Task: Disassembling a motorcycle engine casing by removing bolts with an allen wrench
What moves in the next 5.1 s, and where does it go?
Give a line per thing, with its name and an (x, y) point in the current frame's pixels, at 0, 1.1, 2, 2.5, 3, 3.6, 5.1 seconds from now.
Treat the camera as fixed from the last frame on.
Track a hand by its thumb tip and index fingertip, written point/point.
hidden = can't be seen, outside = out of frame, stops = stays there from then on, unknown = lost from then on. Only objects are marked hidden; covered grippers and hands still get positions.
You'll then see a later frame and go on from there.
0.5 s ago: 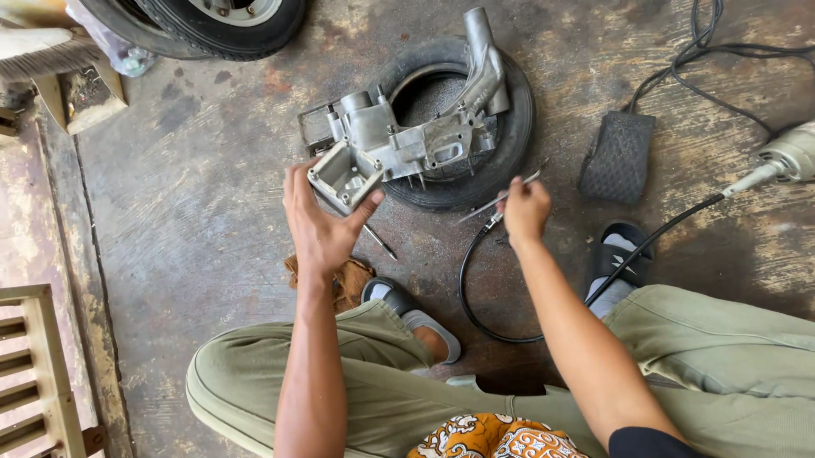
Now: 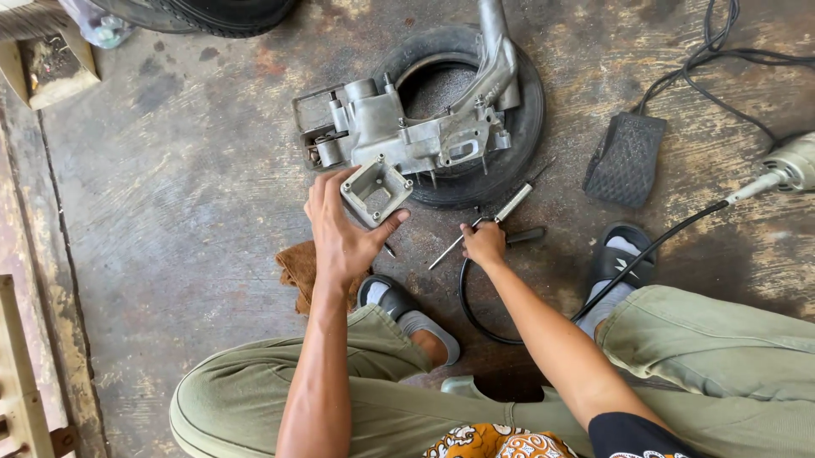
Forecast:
square aluminium intake housing: (376, 192) (387, 186) (411, 201) (406, 208) (356, 179) (385, 211) (537, 153)
left hand: (414, 214)/(357, 167) (424, 213)/(371, 161) (425, 237)/(400, 178) (419, 242)/(397, 184) (385, 205)/(336, 160) (400, 231)/(374, 193) (468, 211)/(462, 197)
right hand: (463, 228)/(467, 234) (457, 186)/(481, 143) (439, 238)/(427, 169) (435, 199)/(427, 181) (446, 201)/(441, 196) (466, 207)/(459, 199) (525, 167)/(554, 135)

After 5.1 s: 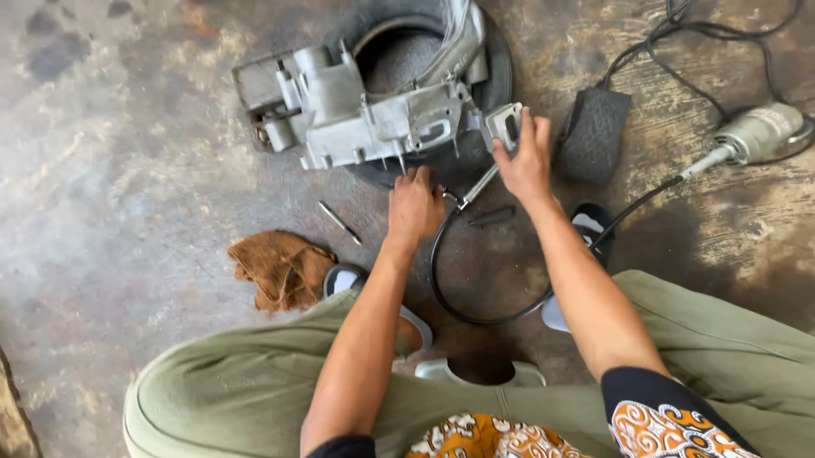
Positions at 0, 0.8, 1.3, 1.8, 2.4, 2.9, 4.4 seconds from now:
square aluminium intake housing: (504, 127) (536, 136) (544, 142) (506, 125) (533, 109) (520, 112) (411, 225)
left hand: (439, 191)/(432, 177) (443, 190)/(438, 177) (443, 187)/(438, 175) (442, 194)/(434, 186) (430, 197)/(419, 192) (429, 200)/(415, 191) (393, 175)/(406, 211)
right hand: (493, 143)/(522, 109) (568, 106)/(540, 124) (579, 113)/(536, 135) (496, 142)/(519, 106) (509, 126)/(546, 97) (501, 123)/(535, 93) (451, 181)/(451, 191)

